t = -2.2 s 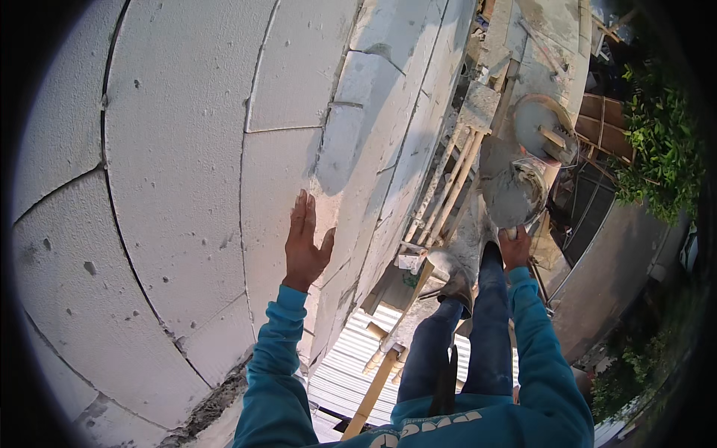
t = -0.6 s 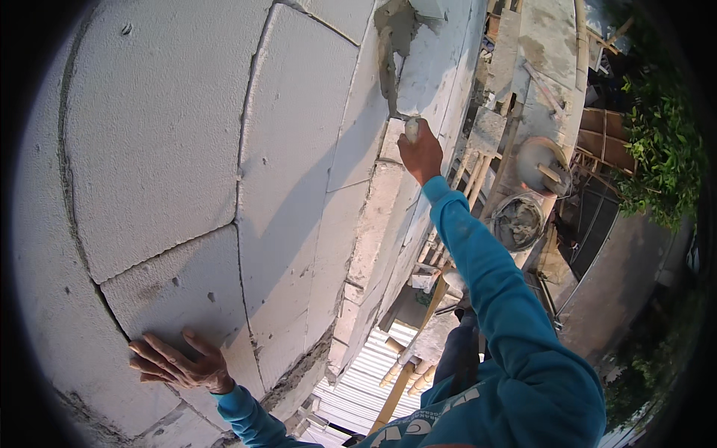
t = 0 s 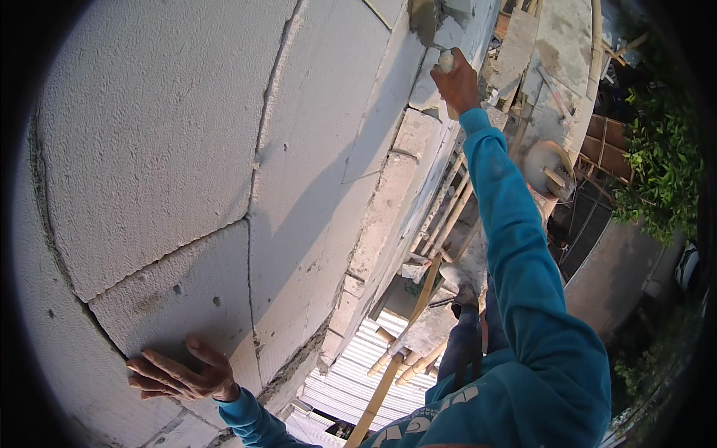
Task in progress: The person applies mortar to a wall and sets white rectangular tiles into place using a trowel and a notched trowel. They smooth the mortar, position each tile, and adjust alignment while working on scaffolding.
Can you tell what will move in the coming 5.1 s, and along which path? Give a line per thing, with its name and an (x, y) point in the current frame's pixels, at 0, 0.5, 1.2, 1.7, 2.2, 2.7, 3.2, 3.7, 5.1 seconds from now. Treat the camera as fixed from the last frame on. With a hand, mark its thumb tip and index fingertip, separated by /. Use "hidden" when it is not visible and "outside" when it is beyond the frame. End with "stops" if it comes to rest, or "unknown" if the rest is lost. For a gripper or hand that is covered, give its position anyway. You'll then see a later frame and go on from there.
metal trowel with wooden handle: (430, 34) (435, 63) (387, 115) (415, 60) (355, 178) (529, 248) (512, 237) (512, 237) (435, 92)
left hand: (189, 338)/(143, 346) (188, 342)/(143, 348) (186, 330)/(144, 336) (186, 328)/(143, 333) (185, 325)/(140, 328) (175, 336)/(123, 335) (160, 345)/(107, 344) (138, 336)/(93, 337) (185, 332)/(138, 337)
right hand: (432, 69)/(443, 59) (435, 93)/(442, 91) (386, 155)/(399, 144) (406, 101)/(420, 91) (366, 224)/(374, 208) (533, 275)/(541, 271) (502, 256)/(511, 250) (505, 259)/(511, 254) (427, 131)/(442, 127)

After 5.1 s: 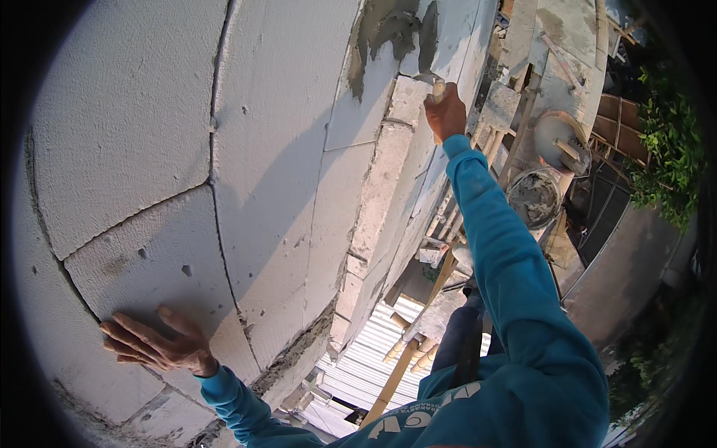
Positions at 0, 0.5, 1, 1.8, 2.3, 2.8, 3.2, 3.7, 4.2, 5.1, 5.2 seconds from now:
metal trowel with wooden handle: (429, 58) (400, 70) (381, 129) (408, 74) (369, 152) (361, 161) (382, 117) (329, 194) (530, 231) (529, 217) (531, 221)
left hand: (163, 305)/(117, 308) (160, 306)/(114, 311) (160, 302)/(118, 305) (163, 303)/(117, 306) (160, 301)/(119, 302) (160, 299)/(121, 303) (159, 293)/(121, 300) (158, 293)/(118, 299) (387, 315)/(381, 294) (442, 335)/(437, 324) (445, 334)/(438, 323)
right hand: (424, 99)/(440, 94) (407, 101)/(411, 100) (386, 167)/(396, 154) (408, 106)/(418, 99) (377, 182)/(386, 173) (369, 198)/(379, 188) (384, 154)/(393, 145) (337, 236)/(347, 224) (535, 262)/(547, 251) (525, 240)/(532, 240) (528, 246)/(535, 245)

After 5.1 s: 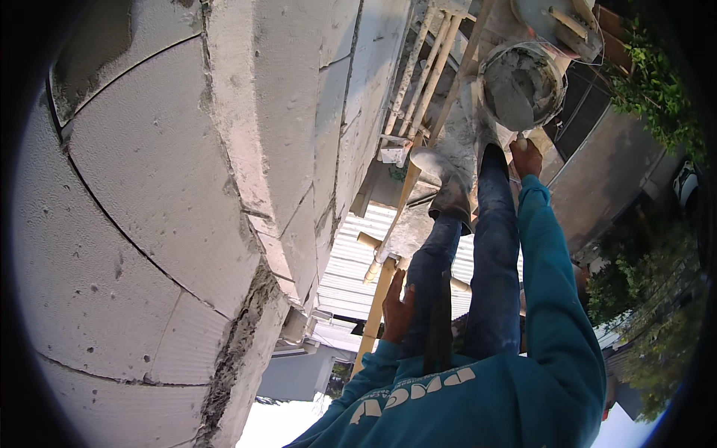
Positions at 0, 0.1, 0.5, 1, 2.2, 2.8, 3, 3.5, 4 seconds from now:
metal trowel with wooden handle: (514, 110) (517, 115) (519, 117) (225, 67) (214, 124) (206, 84) (180, 139) (260, 209) (532, 113)
left hand: (411, 287)/(401, 271) (415, 285)/(404, 268) (424, 285)/(412, 268) (413, 297)/(406, 282) (410, 302)/(408, 288) (407, 303)/(406, 290) (418, 304)/(417, 291) (404, 285)/(404, 274) (414, 286)/(405, 273)
right hand: (512, 141)/(520, 141) (516, 149)/(525, 148) (511, 159)/(518, 145) (249, 132)/(263, 106) (238, 179)/(244, 156) (233, 134)/(246, 108) (211, 189)/(214, 165) (308, 253)/(313, 219) (536, 144)/(546, 136)

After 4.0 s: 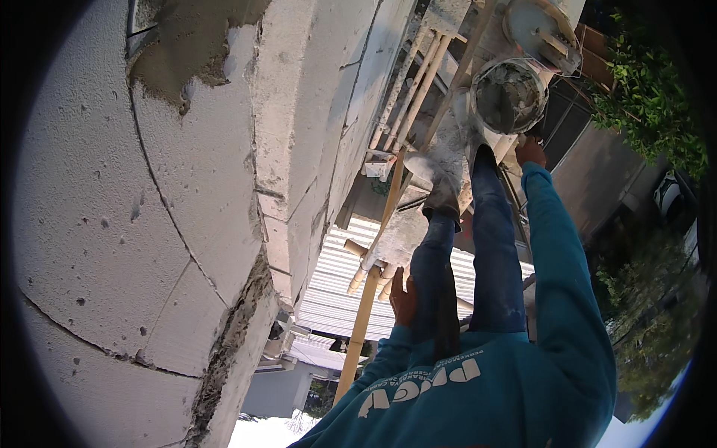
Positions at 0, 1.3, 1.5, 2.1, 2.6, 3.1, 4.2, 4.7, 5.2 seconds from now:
metal trowel with wooden handle: (514, 119) (256, 111) (240, 169) (261, 27) (199, 118) (221, 143) (260, 195) (263, 80) (247, 153)
left hand: (411, 277)/(401, 267) (425, 265)/(416, 253) (434, 266)/(426, 253) (424, 275)/(415, 265) (433, 271)/(426, 257) (432, 272)/(426, 257) (422, 282)/(416, 270) (433, 283)/(434, 277) (416, 281)/(417, 275)
right hand: (518, 146)/(527, 139) (277, 161)/(291, 142) (264, 210)/(275, 192) (266, 85)/(284, 67) (228, 176)/(234, 155) (245, 198)/(255, 174) (276, 234)/(284, 211) (274, 137)/(287, 112) (258, 198)/(268, 179)

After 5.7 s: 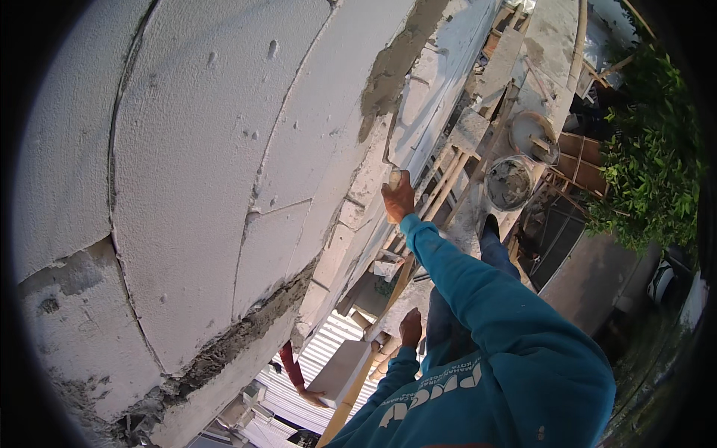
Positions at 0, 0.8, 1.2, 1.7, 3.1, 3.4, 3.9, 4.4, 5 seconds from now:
metal trowel with wooden handle: (389, 149) (357, 163) (338, 165) (378, 149) (436, 168) (424, 205) (421, 271) (435, 274) (440, 269)
long white rectangular block: (341, 373) (341, 373) (341, 373) (341, 373) (341, 373) (341, 373) (343, 373) (343, 368) (348, 357)
left hand: (418, 314)/(417, 310) (423, 316)/(422, 313) (420, 317)/(421, 315) (406, 305)/(408, 301) (438, 334)/(437, 340) (399, 364)/(401, 377) (343, 376)/(345, 394) (339, 378)/(339, 392) (344, 374)/(342, 383)
right hand: (383, 186)/(394, 179) (347, 202)/(360, 194) (323, 208)/(341, 197) (372, 188)/(385, 179) (477, 171)/(470, 163) (463, 199)/(453, 189) (458, 279)/(451, 270) (468, 289)/(462, 280) (471, 288)/(467, 262)

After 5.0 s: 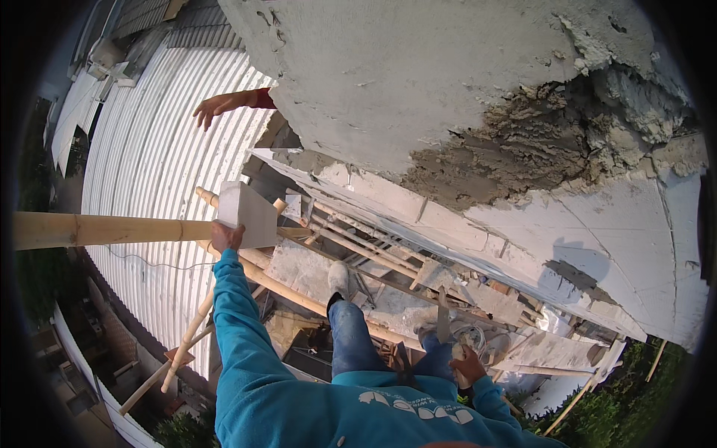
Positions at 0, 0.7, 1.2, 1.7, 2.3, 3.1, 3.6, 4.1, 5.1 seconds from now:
metal trowel with wooden handle: (445, 327) (395, 318) (422, 320) (504, 321) (572, 314) (576, 314) (584, 314) (599, 321) (589, 309)
long white rectangular block: (249, 215) (368, 279) (467, 308) (485, 308) (545, 277) (544, 262) (546, 261) (563, 274) (557, 273)
left hand: (243, 226)/(222, 223) (378, 316)/(354, 289) (502, 372)/(519, 331) (531, 368)/(532, 336) (518, 305)/(521, 293) (531, 287)/(531, 271) (534, 280)/(536, 264) (562, 274)/(546, 258) (563, 274)/(552, 262)
right hand: (450, 362)/(458, 347) (404, 325)/(398, 325) (419, 315)/(409, 308) (511, 330)/(508, 321) (570, 308)/(567, 304) (574, 300)/(565, 302) (581, 303)/(573, 304) (601, 311)/(597, 315) (602, 312)/(598, 315)

